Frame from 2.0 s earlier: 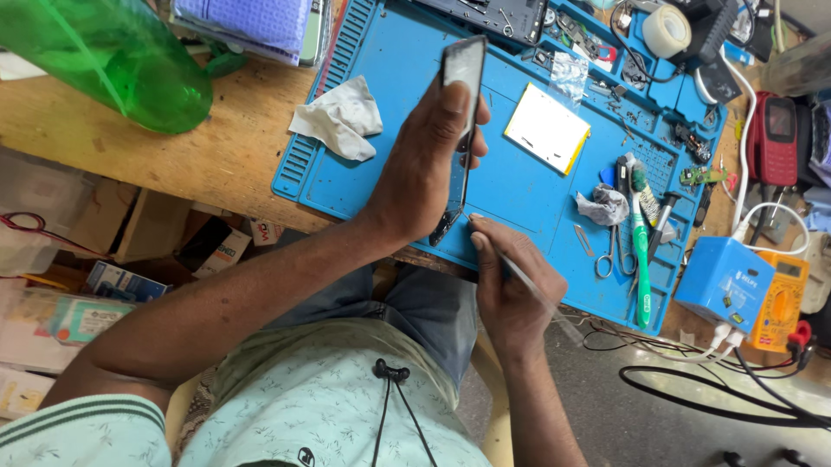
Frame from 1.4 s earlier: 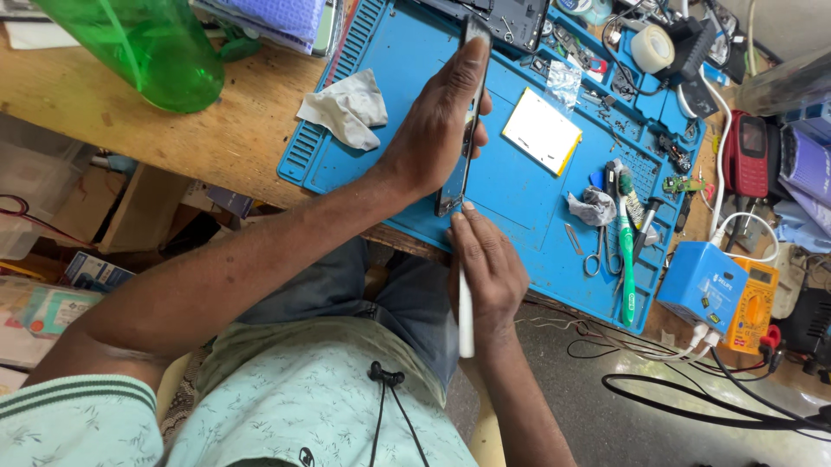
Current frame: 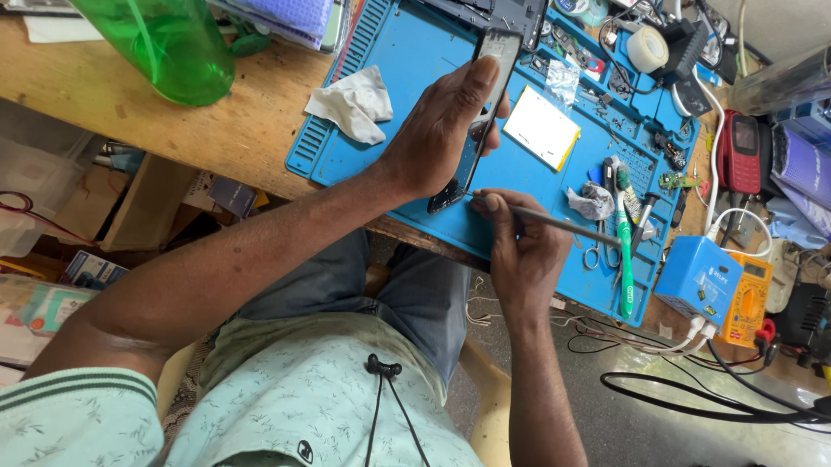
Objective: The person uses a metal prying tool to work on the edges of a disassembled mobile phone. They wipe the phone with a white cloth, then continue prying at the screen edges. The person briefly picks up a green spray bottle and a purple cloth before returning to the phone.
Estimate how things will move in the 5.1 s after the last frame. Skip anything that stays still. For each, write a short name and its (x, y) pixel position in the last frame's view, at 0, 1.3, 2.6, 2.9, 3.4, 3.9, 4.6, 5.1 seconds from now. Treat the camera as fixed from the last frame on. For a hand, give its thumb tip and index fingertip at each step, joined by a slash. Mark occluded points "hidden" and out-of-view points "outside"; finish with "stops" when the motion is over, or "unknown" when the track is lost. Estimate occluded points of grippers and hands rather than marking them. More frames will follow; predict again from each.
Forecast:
grey and black phone frame: (478, 119) (467, 115) (467, 110) (467, 113) (474, 119) (472, 122) (457, 111) (458, 107)
thin metal prying tool: (545, 219) (545, 230) (532, 240) (539, 233) (520, 245) (525, 245) (556, 232) (539, 243)
left hand: (479, 70)/(496, 117) (464, 59)/(492, 109) (461, 59)/(492, 105) (461, 58)/(493, 105) (464, 79)/(503, 113) (462, 85)/(502, 116) (444, 54)/(486, 99) (438, 45)/(480, 101)
right hand: (492, 201)/(487, 195) (492, 206)/(491, 196) (487, 210)/(483, 200) (491, 206)/(488, 197) (476, 215)/(473, 204) (479, 211)/(476, 203) (503, 200)/(500, 191) (488, 219)/(490, 202)

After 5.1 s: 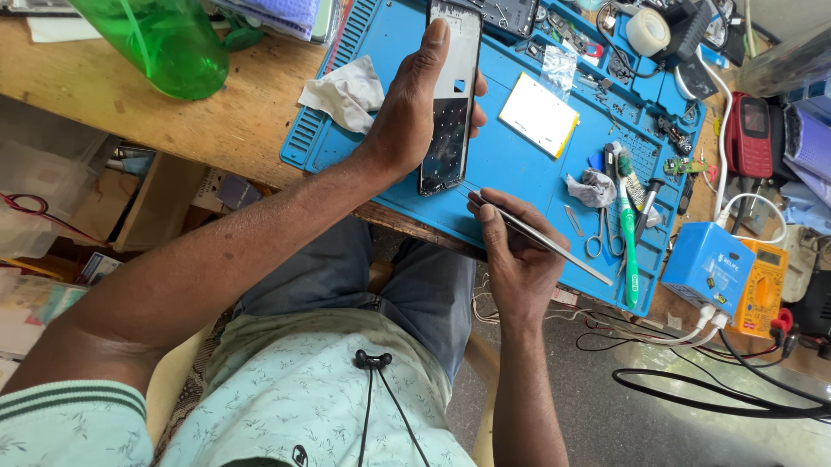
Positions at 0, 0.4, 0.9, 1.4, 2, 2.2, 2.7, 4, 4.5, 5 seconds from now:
grey and black phone frame: (451, 96) (451, 98) (451, 99) (453, 99) (448, 97) (447, 99) (447, 99) (429, 106) stops
thin metal prying tool: (538, 235) (533, 236) (532, 236) (536, 233) (512, 247) (473, 267) (500, 267) (506, 242) (528, 225) (529, 227)
left hand: (427, 32)/(475, 91) (429, 34)/(477, 92) (430, 33)/(476, 92) (432, 37)/(477, 92) (428, 27)/(468, 95) (431, 31)/(465, 87) (431, 27)/(464, 89) (400, 78)/(448, 89) (396, 74)/(447, 95) (403, 76)/(452, 87)
right hand: (485, 211)/(488, 194) (480, 210)/(481, 193) (483, 205)/(486, 190) (487, 203)/(487, 188) (475, 207)/(481, 192) (458, 221)/(467, 204) (473, 221)/(479, 207) (476, 197)/(484, 184) (490, 184)/(489, 177) (493, 186)/(490, 178)

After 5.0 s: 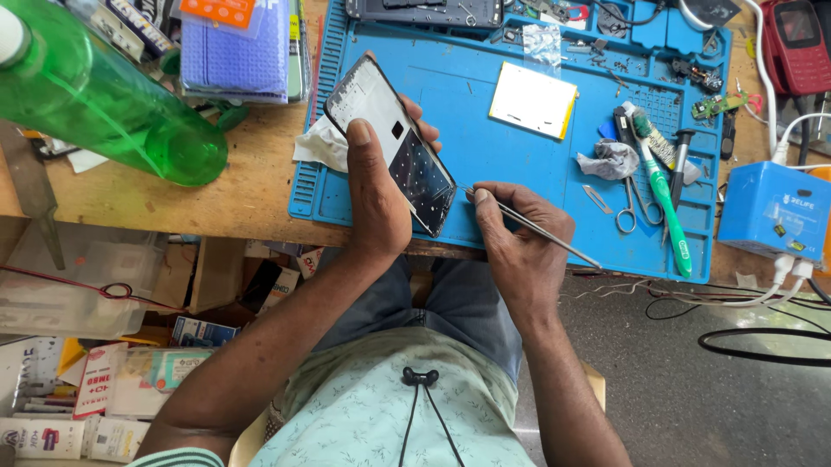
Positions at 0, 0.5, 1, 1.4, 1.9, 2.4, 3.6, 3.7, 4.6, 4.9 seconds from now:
grey and black phone frame: (393, 143) (397, 143) (396, 145) (396, 144) (409, 134) (414, 123) (420, 131) (418, 124) (421, 138) (420, 136)
thin metal prying tool: (531, 227) (537, 217) (535, 232) (533, 237) (546, 217) (544, 195) (536, 182) (536, 173) (525, 137) (519, 138)
left hand: (348, 123)/(410, 110) (353, 123)/(417, 115) (351, 122)/(416, 115) (352, 119)/(417, 117) (368, 87)/(431, 111) (372, 70)/(436, 111) (379, 61)/(439, 107) (378, 61)/(438, 107) (382, 65)/(439, 119) (383, 64)/(441, 116)
right hand: (482, 194)/(479, 185) (485, 188)/(482, 181) (480, 206)/(478, 193) (481, 210)/(477, 197) (483, 201)/(479, 189) (482, 187)/(476, 175) (481, 169)/(474, 155) (480, 168)/(473, 154) (468, 110)/(462, 99) (465, 120)/(460, 101)

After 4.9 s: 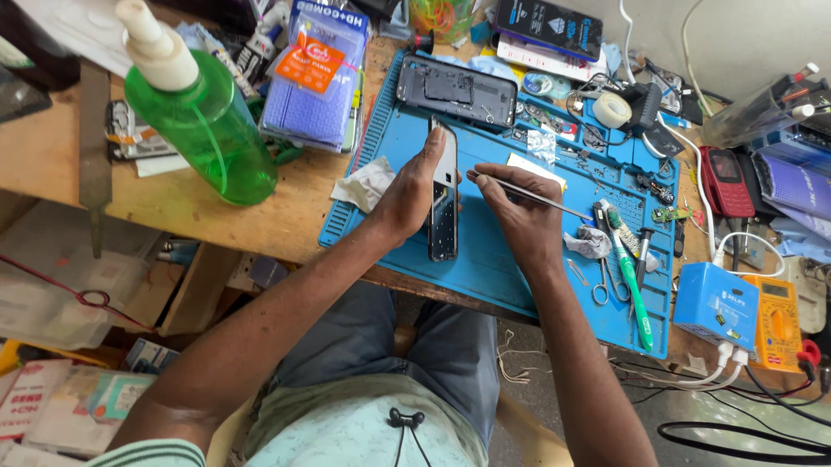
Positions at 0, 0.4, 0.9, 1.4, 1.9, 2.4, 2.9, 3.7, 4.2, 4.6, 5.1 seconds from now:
grey and black phone frame: (444, 187) (446, 188) (449, 188) (448, 187) (447, 185) (441, 188) (341, 172) (501, 229) (448, 236) stops
thin metal prying tool: (525, 193) (526, 190) (519, 207) (525, 200) (530, 202) (558, 239) stops
white wiping cloth: (364, 184) (364, 184) (364, 184) (364, 184) (364, 184) (364, 184) (364, 184) (603, 213) (409, 202) (403, 183) (197, 15)
left hand: (429, 131)/(460, 176) (436, 132)/(460, 181) (448, 159)/(454, 131) (436, 141)/(449, 139) (436, 131)/(459, 174) (435, 138)/(449, 115) (274, 115)/(369, 132) (489, 205)/(473, 137) (398, 163)/(405, 158) (365, 161)/(378, 164) (248, 111)/outside
right hand: (482, 179)/(478, 166) (485, 177)/(480, 165) (481, 185)/(475, 174) (485, 182)/(478, 171) (485, 178)/(480, 166) (532, 262)/(559, 274) (435, 206)/(433, 177) (603, 223)/(607, 197) (434, 178)/(421, 161) (411, 145)/(396, 138) (193, 0)/outside

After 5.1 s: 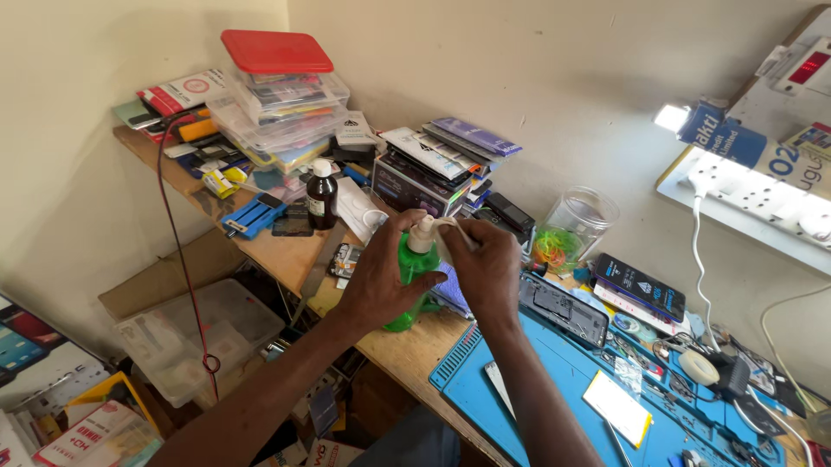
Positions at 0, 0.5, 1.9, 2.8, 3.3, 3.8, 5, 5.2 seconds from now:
grey and black phone frame: (500, 387) (500, 387) (523, 408) (525, 408) (526, 415) (520, 410) (523, 412) (527, 412)
white wiping cloth: (449, 233) (435, 249) (542, 387) (533, 370) (523, 367) (528, 365) (588, 438) (600, 452)
left hand: (450, 279)/(420, 209) (436, 272)/(423, 222) (522, 449)/(548, 448) (526, 447)/(547, 448) (521, 450)/(547, 449) (522, 449)/(543, 452) (517, 445)/(546, 448) (523, 451)/(556, 442)
right hand: (447, 227)/(453, 226) (432, 240)/(429, 233) (532, 385)/(534, 381) (516, 359)/(524, 360) (502, 362)/(502, 355) (522, 366)/(525, 364) (561, 431)/(564, 435) (586, 466)/(591, 466)

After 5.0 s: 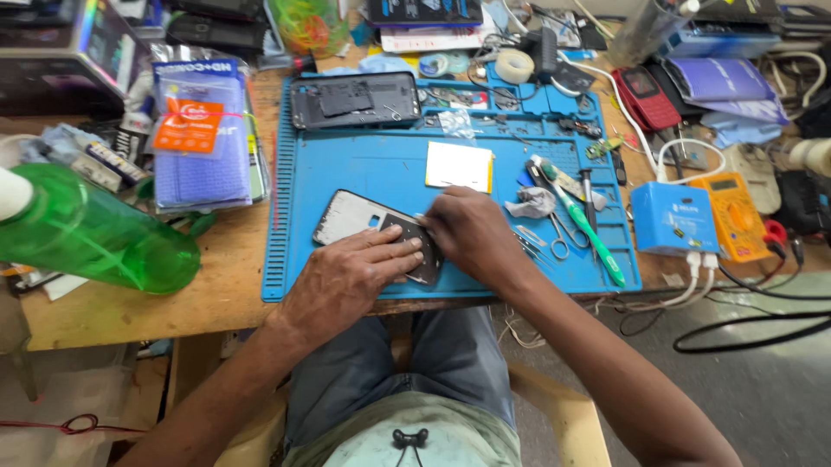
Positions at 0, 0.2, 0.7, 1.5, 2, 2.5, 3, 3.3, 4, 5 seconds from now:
grey and black phone frame: (379, 236) (383, 234) (378, 243) (384, 244) (383, 242) (378, 249) (371, 233) (375, 211) (385, 239) (388, 244)
white wiping cloth: (441, 224) (455, 229) (460, 247) (417, 223) (469, 245) (431, 227) (499, 239) (467, 268) (434, 249) (390, 209)
left hand: (390, 272)/(416, 253) (399, 273)/(421, 242) (407, 274)/(402, 222) (410, 271)/(389, 229) (411, 274)/(392, 231) (411, 277)/(395, 229) (378, 213)/(387, 169) (356, 213)/(334, 179) (366, 208)/(344, 174) (362, 201)/(341, 182)
right hand: (426, 219)/(431, 219) (461, 230)/(465, 226) (458, 231)/(460, 228) (424, 204)/(431, 204) (455, 226)/(456, 225) (438, 231)/(447, 234) (515, 223)/(511, 218) (470, 248)/(470, 232) (425, 238)/(426, 225) (371, 185)/(379, 182)

